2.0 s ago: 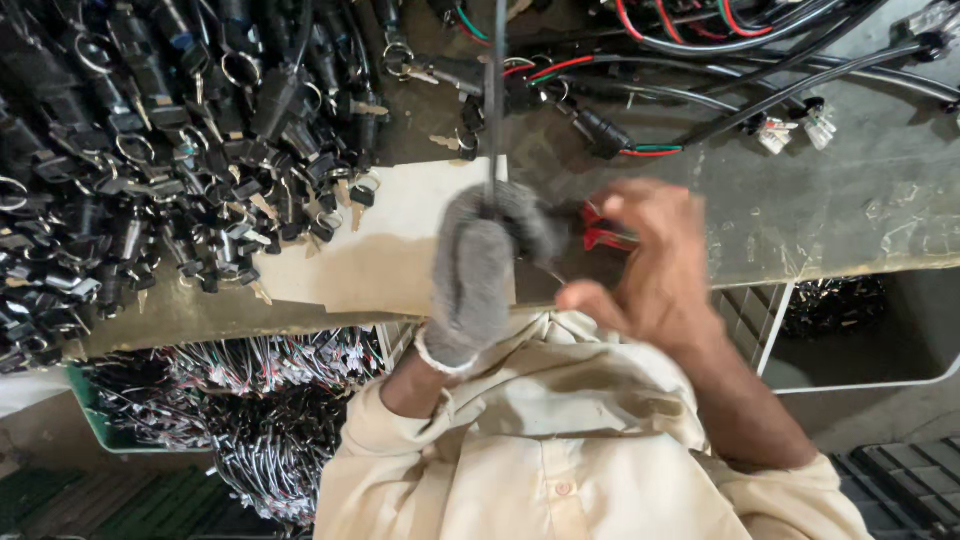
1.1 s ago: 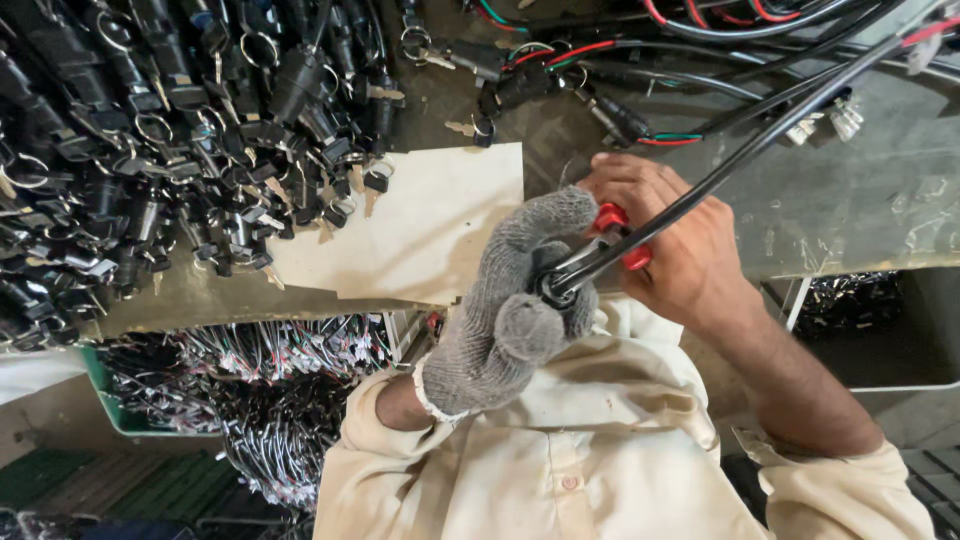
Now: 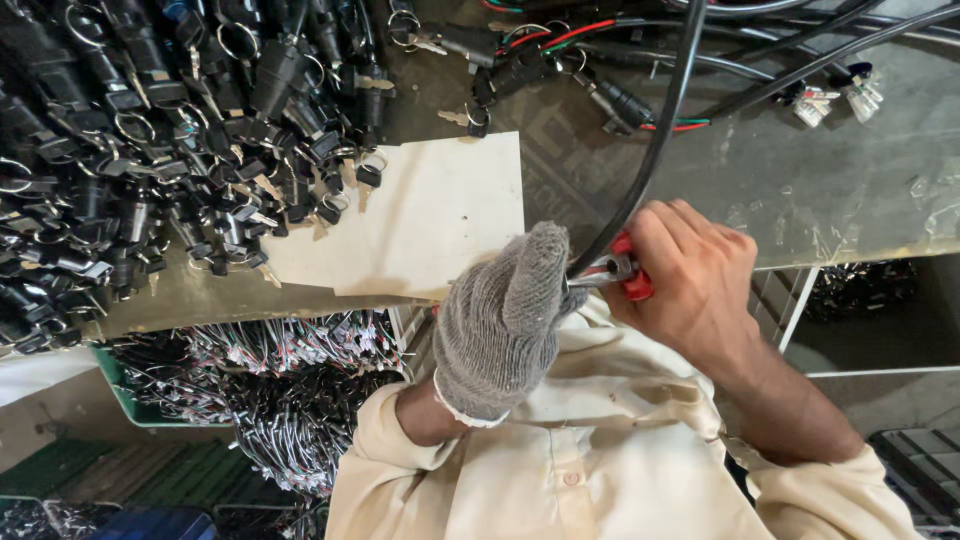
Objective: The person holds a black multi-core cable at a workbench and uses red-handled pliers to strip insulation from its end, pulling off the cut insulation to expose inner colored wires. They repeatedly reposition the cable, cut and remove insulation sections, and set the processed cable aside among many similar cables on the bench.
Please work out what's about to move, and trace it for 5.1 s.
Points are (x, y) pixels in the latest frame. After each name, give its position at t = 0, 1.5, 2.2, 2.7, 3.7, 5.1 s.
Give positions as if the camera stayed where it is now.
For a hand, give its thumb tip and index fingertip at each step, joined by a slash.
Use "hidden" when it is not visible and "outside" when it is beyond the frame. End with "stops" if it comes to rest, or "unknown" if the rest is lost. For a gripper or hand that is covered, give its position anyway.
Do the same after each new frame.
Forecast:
red-handled pliers: (624, 267) (621, 270) (630, 299) (631, 283) (617, 204) (617, 204)
black cable with key switch: (603, 240) (628, 255) (621, 299) (642, 317) hidden hidden
black cable with key switch: hidden hidden hidden hidden (729, 173) (726, 393)
left hand: (569, 293)/(550, 228) (571, 323)/(579, 234) (574, 369)/(589, 271) (557, 323)/(601, 269) (617, 250)/(610, 121) (655, 414)/(667, 392)
right hand: (611, 271)/(630, 241) (587, 260)/(616, 243) (601, 288)/(621, 266) (577, 269)/(605, 241) (780, 105)/(758, 102) (752, 461)/(701, 399)

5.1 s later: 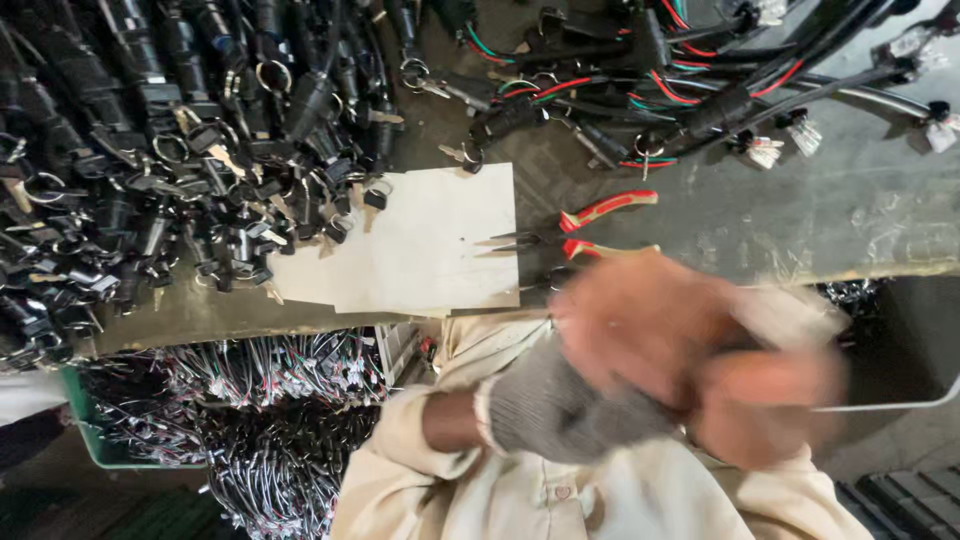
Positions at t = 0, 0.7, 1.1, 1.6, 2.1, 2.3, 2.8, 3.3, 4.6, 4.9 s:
red-handled pliers: (578, 234) (578, 234) (578, 234) (578, 234) (578, 234) (578, 234) (578, 234) (578, 234) (594, 278) (601, 283)
black cable with key switch: (698, 375) (521, 190) (499, 276) (548, 227) (571, 229) (563, 242) (528, 332) (527, 198) (577, 259) (582, 266)
left hand: (639, 404)/(649, 386) (506, 234)/(534, 212) (563, 284)/(530, 239) (560, 274)/(529, 200) (582, 288)/(573, 243) (585, 289)/(572, 238) (566, 356)/(586, 315) (546, 256)/(559, 213) (566, 316)/(535, 234) (552, 316)/(533, 249)
right hand: (717, 416)/(676, 376) (593, 237)/(584, 201) (580, 279)/(570, 230) (588, 273)/(575, 228) (592, 266)/(578, 268) (587, 284)/(571, 277) (564, 340)/(528, 314) (569, 292)/(600, 234) (580, 290)/(581, 251) (580, 284)/(600, 261)

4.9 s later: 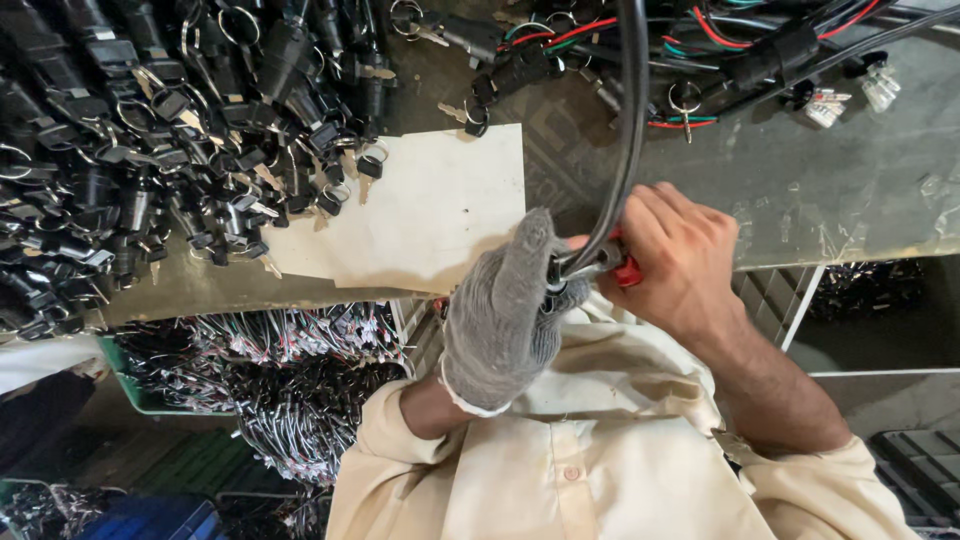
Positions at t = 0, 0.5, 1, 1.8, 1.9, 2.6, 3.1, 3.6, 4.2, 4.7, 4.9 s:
red-handled pliers: (618, 261) (613, 268) (593, 275) (596, 255) (603, 257) (601, 188) stops
black cable with key switch: (597, 240) (602, 230) (593, 222) (600, 209) (604, 213) hidden hidden hidden hidden hidden hidden
black cable with key switch: hidden hidden hidden hidden hidden hidden (602, 113) (506, 416) (691, 369) (589, 309) (519, 210)
left hand: (562, 293)/(540, 222) (553, 280)/(551, 224) (539, 279)/(541, 215) (556, 288)/(544, 214) (555, 286)/(535, 207) (556, 187)/(511, 83) (565, 260)/(577, 223) (510, 265)/(540, 230) (642, 381)/(659, 357) (607, 343)/(617, 318) (537, 255)/(564, 229)
right hand: (595, 255)/(619, 230) (579, 279)/(614, 251) (576, 289)/(588, 251) (586, 262)/(597, 229) (589, 255)/(596, 228) (823, 37)/(814, 5) (612, 207)/(647, 163) (550, 426)/(526, 397) (703, 467)/(638, 378) (896, 264)/(869, 220) (596, 258)/(553, 201)

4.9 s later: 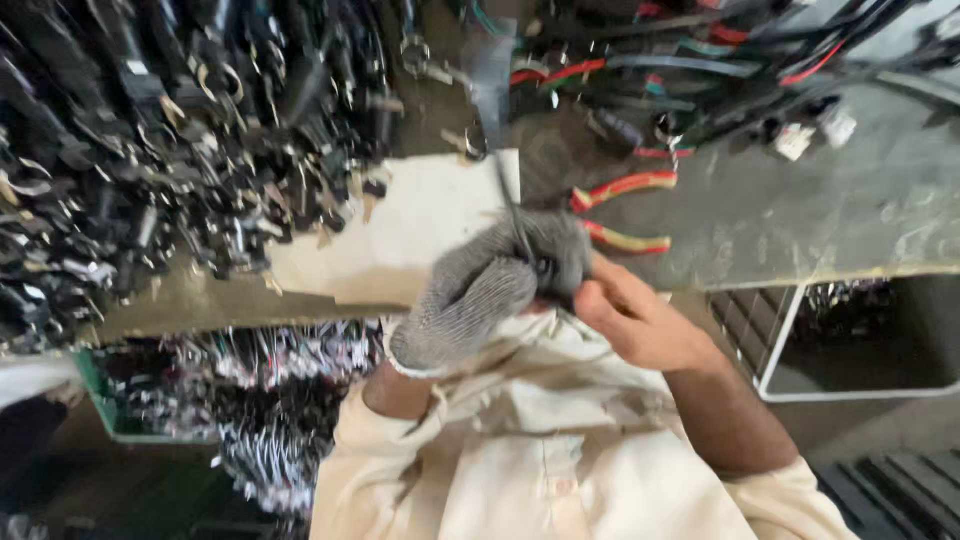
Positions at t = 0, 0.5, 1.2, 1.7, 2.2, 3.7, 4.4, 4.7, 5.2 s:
red-handled pliers: (594, 213) (594, 213) (594, 213) (594, 213) (594, 213) (603, 278) (593, 273) (607, 280) (603, 295)
black cable with key switch: (521, 233) (512, 270) (534, 235) (522, 252) (532, 306) (606, 285) (586, 269) (599, 265) (604, 250)
left hand: (538, 274)/(562, 251) (564, 291)/(520, 236) (569, 283)/(551, 220) (582, 292)/(590, 246) (570, 347)/(588, 309) (547, 310)/(557, 245) (558, 327)/(534, 253) (575, 320)/(543, 246) (570, 308)/(554, 241)
right hand: (591, 277)/(550, 226) (577, 288)/(587, 229) (585, 282)/(582, 236) (587, 286)/(567, 284) (566, 322)/(533, 287) (557, 274)/(600, 253) (583, 287)/(578, 248) (585, 276)/(604, 257) (576, 308)/(600, 270)

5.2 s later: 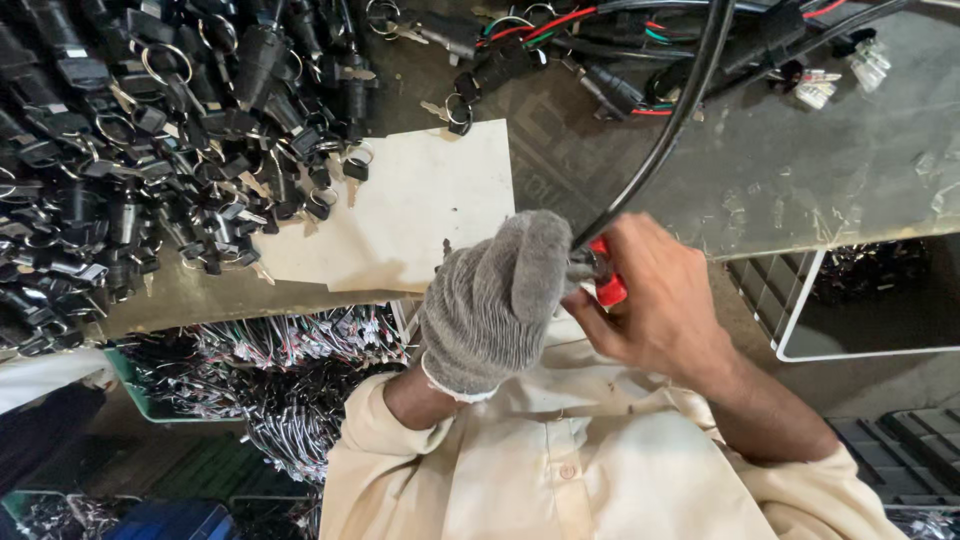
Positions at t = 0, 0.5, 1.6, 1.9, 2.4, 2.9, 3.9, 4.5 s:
red-handled pliers: (603, 270) (607, 266) (620, 181) stops
black cable with key switch: (603, 220) (624, 269) (229, 100) stops
black cable with key switch: (799, 15) (799, 15) outside (741, 87) (547, 350) (461, 272) (521, 187) (521, 245)
left hand: (569, 285)/(546, 214) (578, 346)/(585, 246) (620, 231)/(611, 138) (609, 257)/(614, 226) (570, 317)/(589, 262) (574, 332)/(545, 252) (547, 252)/(560, 221) (583, 268)/(544, 200)
right hand: (577, 282)/(601, 241) (540, 252)/(591, 229) (904, 48)/(917, 14) (685, 219)/(700, 177) (577, 376)/(561, 356) (569, 324)/(594, 266) (569, 257)/(551, 193) (596, 247)/(584, 205)

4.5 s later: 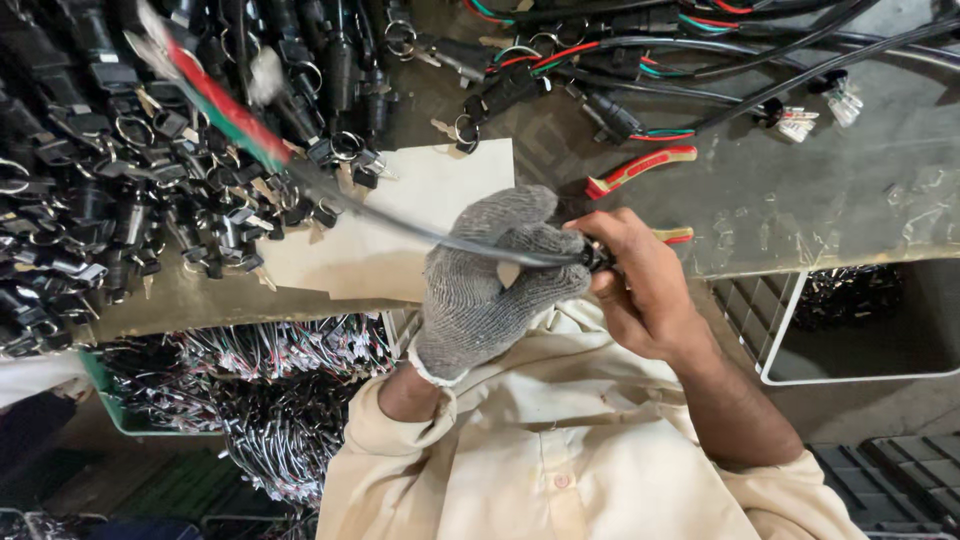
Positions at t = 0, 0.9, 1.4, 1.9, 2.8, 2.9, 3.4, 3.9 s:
red-handled pliers: (612, 201) (612, 201) (612, 201) (688, 201) (603, 264) (606, 266) (610, 271) (607, 277)
black cable with key switch: (525, 258) (536, 268) (575, 191) (585, 221) (585, 241) (588, 243) (605, 233) (626, 303)
left hand: (580, 283)/(546, 218) (585, 338)/(604, 283) (579, 262)/(586, 209) (544, 273)/(563, 241) (580, 312)/(554, 220) (582, 308)/(550, 220) (544, 286)/(548, 227) (575, 355)/(593, 266)
right hand: (592, 265)/(582, 224) (592, 321)/(542, 292) (585, 265)/(607, 205) (617, 243)/(651, 201) (589, 276)/(594, 226) (588, 278)/(595, 225) (591, 277)/(604, 238) (549, 264)/(596, 250)

